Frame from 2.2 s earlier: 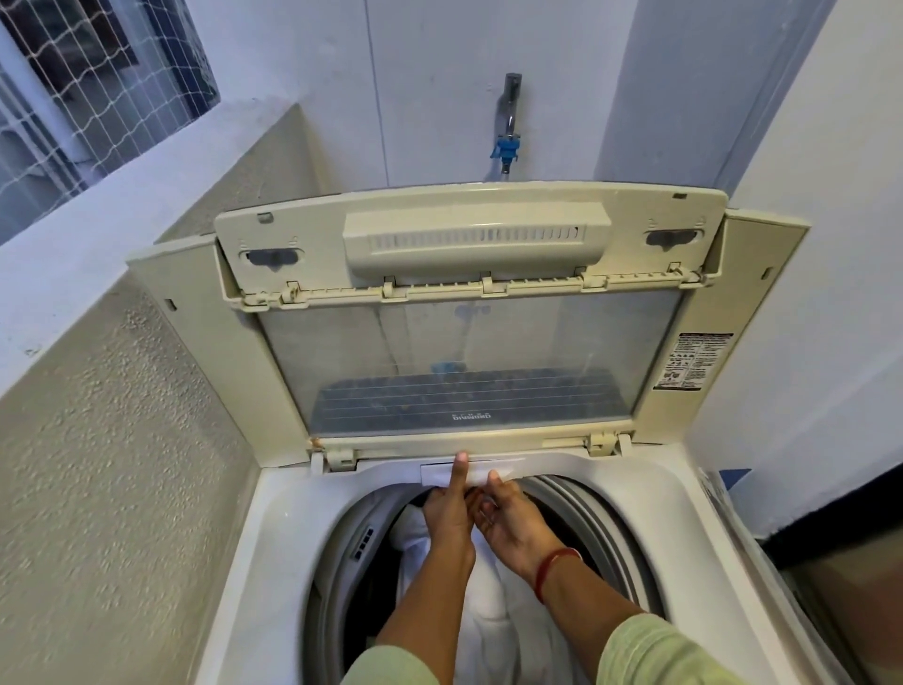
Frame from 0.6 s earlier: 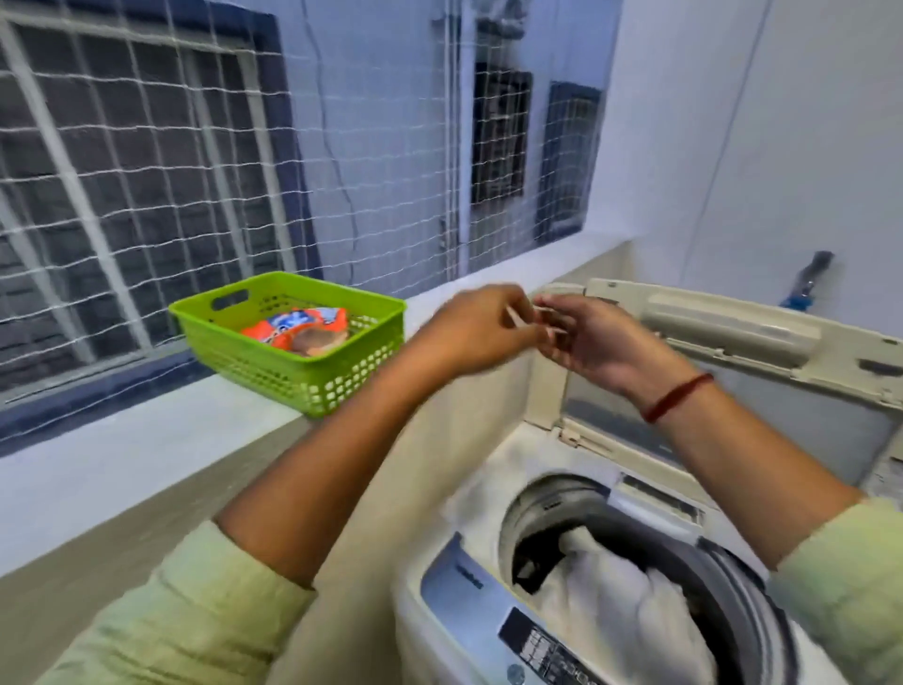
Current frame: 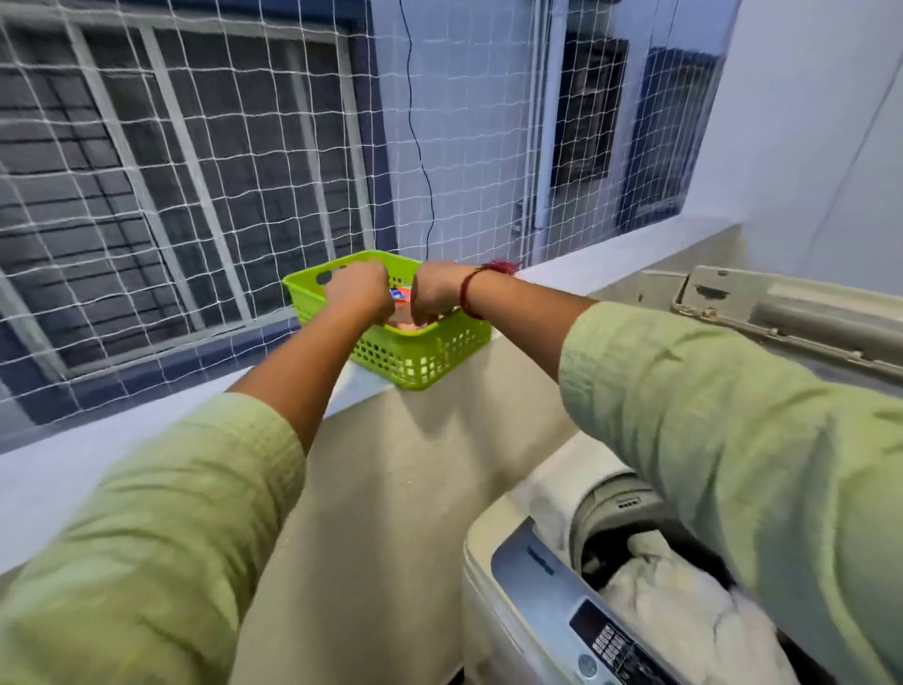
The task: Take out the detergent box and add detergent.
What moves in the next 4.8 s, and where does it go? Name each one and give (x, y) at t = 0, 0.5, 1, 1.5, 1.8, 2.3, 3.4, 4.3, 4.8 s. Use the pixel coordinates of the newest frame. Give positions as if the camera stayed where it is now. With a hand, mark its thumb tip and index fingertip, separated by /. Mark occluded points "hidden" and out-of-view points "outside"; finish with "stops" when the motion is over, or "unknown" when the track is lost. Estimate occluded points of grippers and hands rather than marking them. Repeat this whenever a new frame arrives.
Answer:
pink plastic spoon: hidden hidden hidden (400, 300) (411, 290) (453, 283) (814, 474) (800, 524) (792, 518)
left hand: (379, 306)/(377, 298) (361, 286)/(373, 279) (360, 281)/(373, 273) (362, 283)/(374, 274) (361, 281)/(376, 273) (394, 264)/(380, 271) (706, 468)/(707, 450) (723, 517)/(721, 502) (723, 510)/(714, 495)
right hand: (416, 315)/(425, 317) (387, 310)/(389, 317) (396, 290)/(405, 286) (412, 302)/(403, 309) (440, 274)/(434, 282) (503, 263)/(493, 269) (888, 496)/(860, 485) (864, 558)/(837, 545) (853, 559)/(825, 530)

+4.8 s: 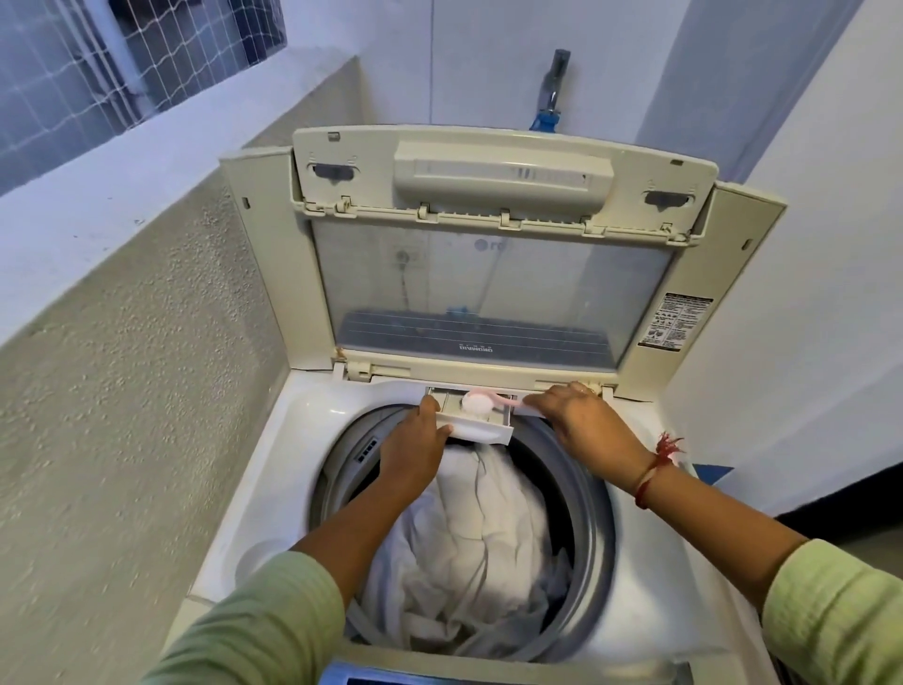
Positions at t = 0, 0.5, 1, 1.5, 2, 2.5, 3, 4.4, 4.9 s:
pink plastic spoon: (501, 401) (482, 362) outside hidden hidden hidden hidden hidden hidden
left hand: (448, 421)/(436, 406) (417, 403)/(413, 404) unknown
right hand: (550, 416)/(526, 398) (538, 375)/(525, 370) (113, 195)/(41, 193) unknown

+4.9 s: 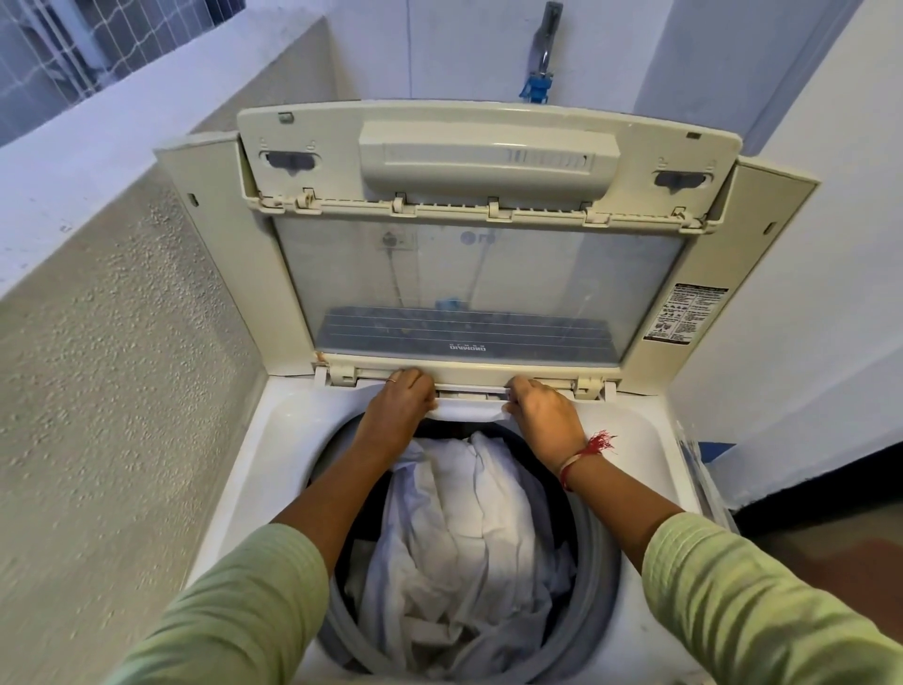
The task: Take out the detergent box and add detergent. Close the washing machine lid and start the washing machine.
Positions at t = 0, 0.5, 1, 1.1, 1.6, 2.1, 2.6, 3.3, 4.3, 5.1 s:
folding washing machine lid with window: (476, 254) (476, 254) (476, 254) (476, 254) (476, 254) (476, 254) (475, 320) (460, 486) (461, 502) (461, 502)
left hand: (428, 401)/(425, 396) (424, 414)/(424, 401) (430, 417)/(428, 401) (428, 421)/(427, 401) (439, 391)/(435, 378) (476, 144)/(434, 57) (489, 244)/(418, 255) outside/(408, 674) outside/(444, 657) outside/(407, 684)
right hand: (508, 402)/(512, 393) (510, 400)/(514, 390) (510, 397)/(514, 390) (510, 396)/(514, 388) (495, 378)/(496, 370) (510, 133)/(544, 54) (515, 259)/(570, 272) outside/(510, 663) outside outside

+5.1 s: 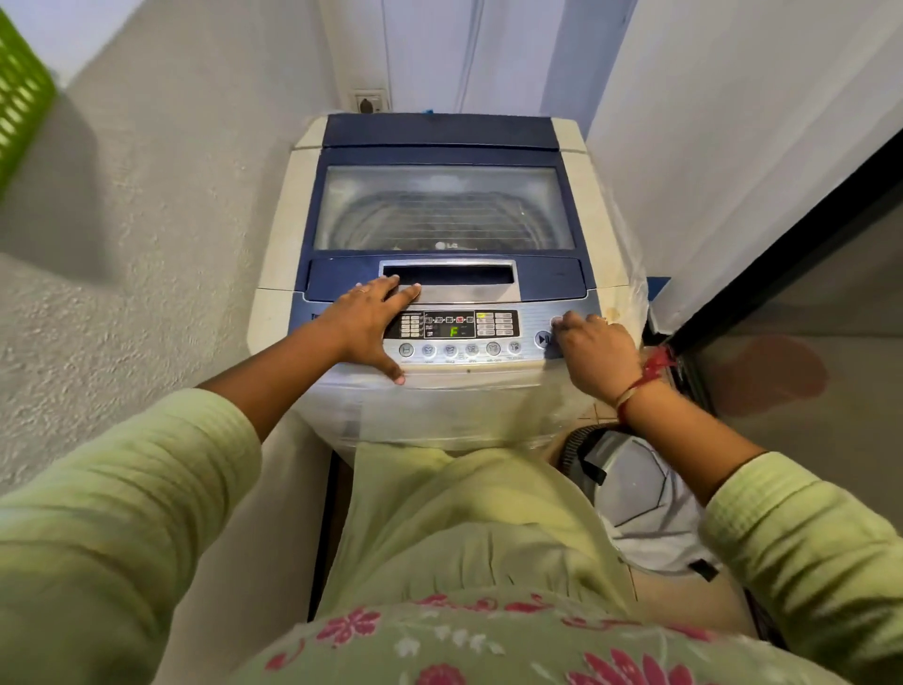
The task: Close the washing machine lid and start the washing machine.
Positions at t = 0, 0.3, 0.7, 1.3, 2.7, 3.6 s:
left hand: (405, 382)/(418, 280) (381, 378)/(412, 283) (379, 377)/(408, 286) (384, 373)/(404, 287) (383, 378)/(412, 279) (410, 357)/(414, 280)
right hand: (575, 339)/(561, 324) (585, 365)/(559, 322) (511, 350)/(489, 312) (463, 372)/(431, 344) (581, 384)/(548, 338) (561, 352)/(541, 341)

